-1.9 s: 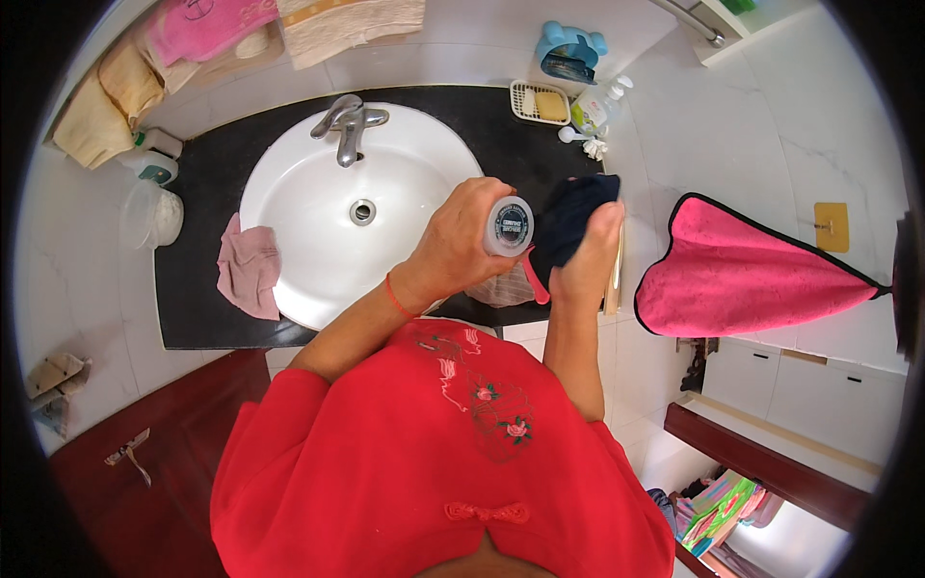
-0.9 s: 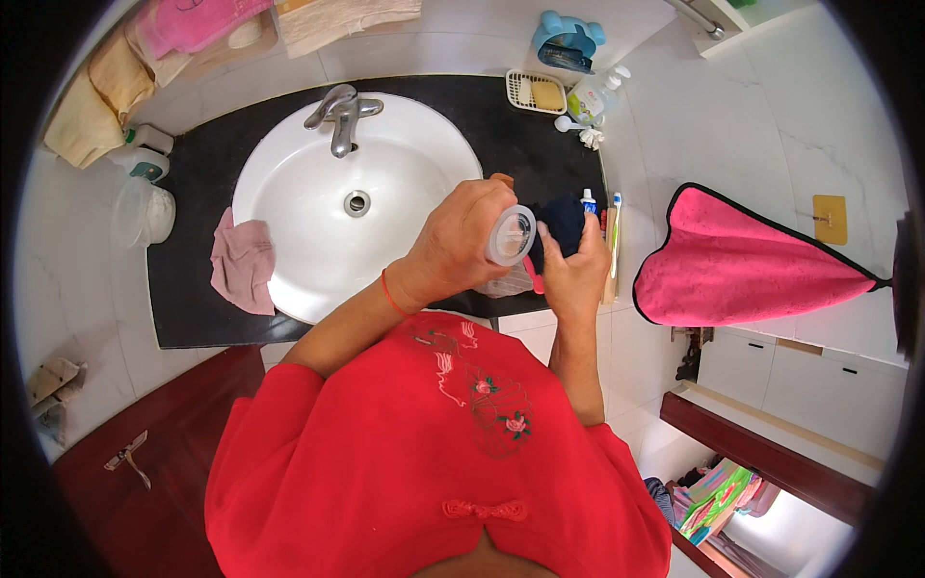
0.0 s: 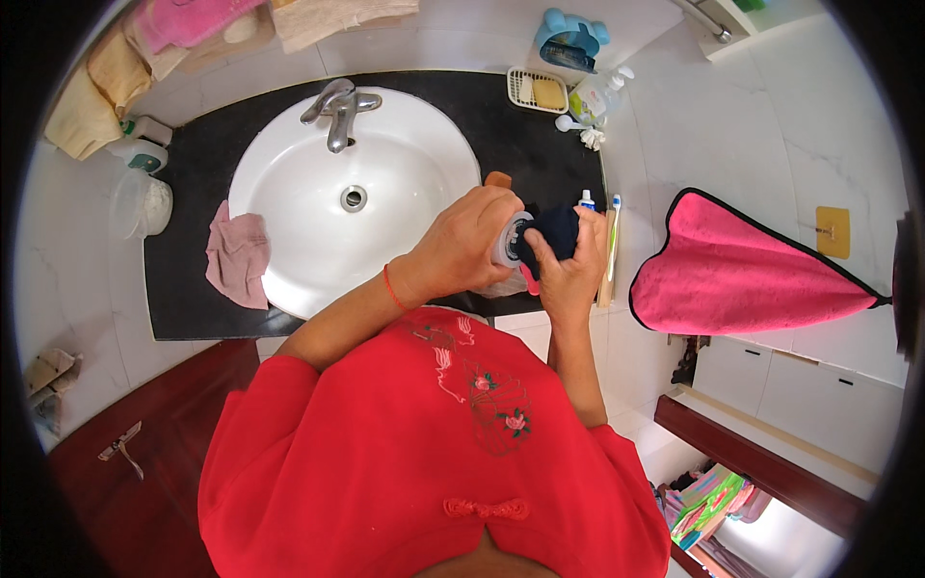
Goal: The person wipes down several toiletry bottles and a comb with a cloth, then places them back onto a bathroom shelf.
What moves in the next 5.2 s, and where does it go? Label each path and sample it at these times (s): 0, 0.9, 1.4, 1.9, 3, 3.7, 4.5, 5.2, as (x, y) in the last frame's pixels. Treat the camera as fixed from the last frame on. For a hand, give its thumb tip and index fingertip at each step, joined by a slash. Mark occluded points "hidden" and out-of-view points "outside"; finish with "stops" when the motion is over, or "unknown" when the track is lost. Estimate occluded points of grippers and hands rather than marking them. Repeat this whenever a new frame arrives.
small frosted cream jar: (510, 240) (510, 244) (504, 223) (519, 218) hidden (519, 230) (478, 239) (462, 243)
dark navy cloth: (551, 236) (551, 219) (544, 226) hidden (524, 207) (590, 238) (563, 240) (588, 274)
left hand: (508, 255)/(521, 209) (516, 256)/(527, 204) (501, 243)/(514, 191) (540, 252)/(522, 176) (524, 250)/(519, 195) (518, 265)/(532, 202) (436, 198)/(509, 219) (412, 215)/(490, 211)
right hand: (526, 232)/(566, 215) (522, 215)/(567, 196) (517, 225)/(562, 203) (540, 223)/(522, 206) (507, 217)/(541, 172) (619, 245)/(601, 205) (595, 226)/(567, 191) (713, 290)/(693, 240)

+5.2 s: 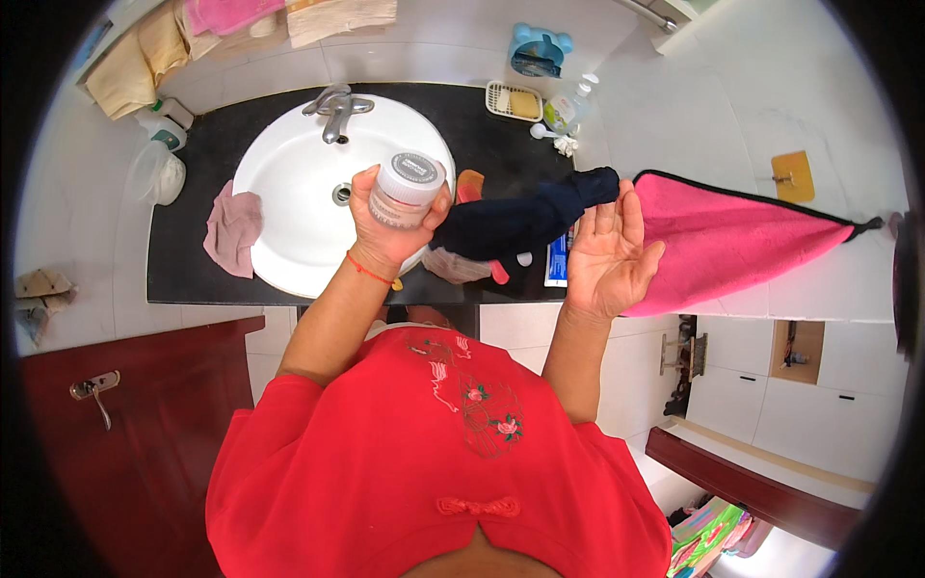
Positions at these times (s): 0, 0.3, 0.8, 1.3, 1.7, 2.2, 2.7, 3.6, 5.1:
small frosted cream jar: (406, 189) (480, 204) (631, 289) (557, 316) (569, 356) (537, 428) (546, 496) (589, 475) (608, 423)
dark navy cloth: (520, 218) (565, 261) (621, 368) (596, 393) (599, 423) (581, 464) (606, 511) (627, 473) (634, 395)
left hand: (367, 162)/(432, 163) (428, 165)/(518, 169) (624, 247)/(656, 261) (557, 292)/(592, 286) (569, 336)/(591, 339) (514, 422)/(559, 409) (525, 499)/(582, 483) (564, 483)/(598, 454) (596, 416)/(620, 412)
right hand: (665, 246)/(633, 192) (688, 291)/(660, 241) (628, 340)/(616, 304) (645, 402)/(611, 363) (596, 424)/(600, 414) (574, 446)/(569, 433) (598, 501)/(608, 470) (605, 469)/(609, 451) (604, 376)/(594, 376)

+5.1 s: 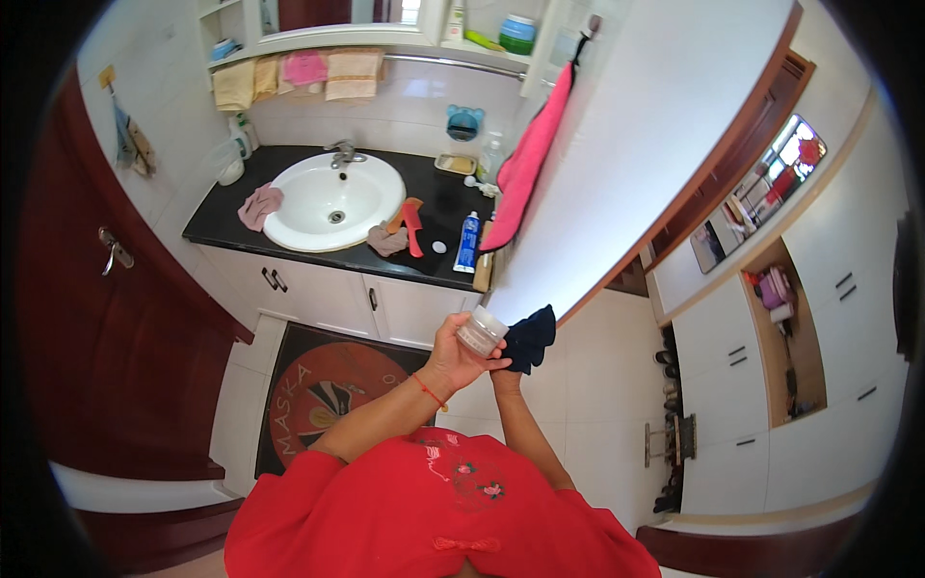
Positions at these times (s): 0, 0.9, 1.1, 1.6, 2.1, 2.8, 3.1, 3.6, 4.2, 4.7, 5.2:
small frosted cream jar: (481, 332) (342, 292) (334, 267) (301, 231) (303, 241) (309, 243) (311, 255) (318, 262) (319, 253) (329, 197) (340, 204)
dark navy cloth: (528, 340) (393, 340) (376, 288) (338, 245) (356, 249) (351, 252) (355, 256) (362, 270) (358, 261) (359, 236) (375, 255)
lime green tube: (484, 40) (484, 40) (484, 40) (484, 40) (485, 30) outside outside outside outside hidden hidden
left hand: (464, 312)/(495, 323) (313, 279)/(364, 269) (303, 253)/(352, 249) (279, 222)/(307, 220) (281, 234)/(304, 227) (286, 238)/(310, 230) (285, 255)/(308, 242) (294, 261)/(319, 249) (296, 247)/(324, 242) (309, 188)/(334, 183) (317, 198)/(348, 190)
right hand: (504, 337)/(496, 338) (459, 334)/(457, 330) (457, 239)/(460, 234) (514, 62)/(510, 70) (505, 52)/(501, 54) outside outside outside outside (413, 257)/(385, 258) (393, 256)/(400, 250)

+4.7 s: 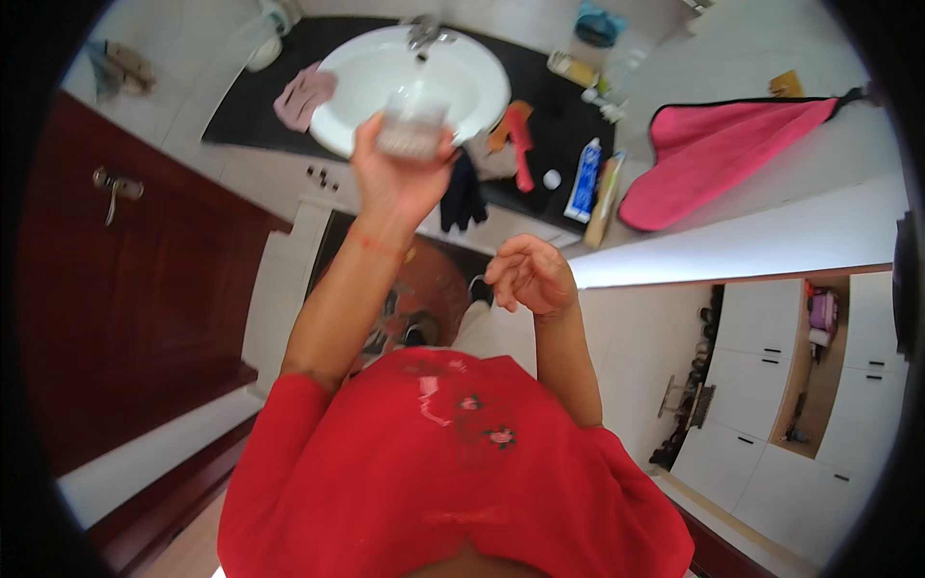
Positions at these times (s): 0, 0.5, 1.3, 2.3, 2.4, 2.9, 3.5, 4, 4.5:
small frosted cream jar: (412, 127) (436, 147) (482, 246) (466, 243) (478, 242) (475, 253) (456, 289) (451, 277) (459, 263)
dark navy cloth: (462, 194) (479, 218) (548, 266) (471, 304) (478, 301) (494, 302) (484, 336) (468, 331) (481, 316)
left hand: (377, 113)/(420, 104) (396, 135)/(450, 124) (456, 237)/(491, 220) (422, 219)/(464, 208) (434, 224)/(466, 215) (445, 244)/(470, 225) (434, 247)/(470, 265) (424, 253)/(431, 226) (455, 255)/(449, 231)
right hand: (547, 245)/(504, 238) (498, 208)/(506, 200) (513, 225)/(522, 211) (430, 255)/(470, 211) (432, 257)/(478, 212) (449, 261)/(482, 226) (449, 290)/(461, 249) (448, 274)/(455, 257) (461, 254)/(453, 255)

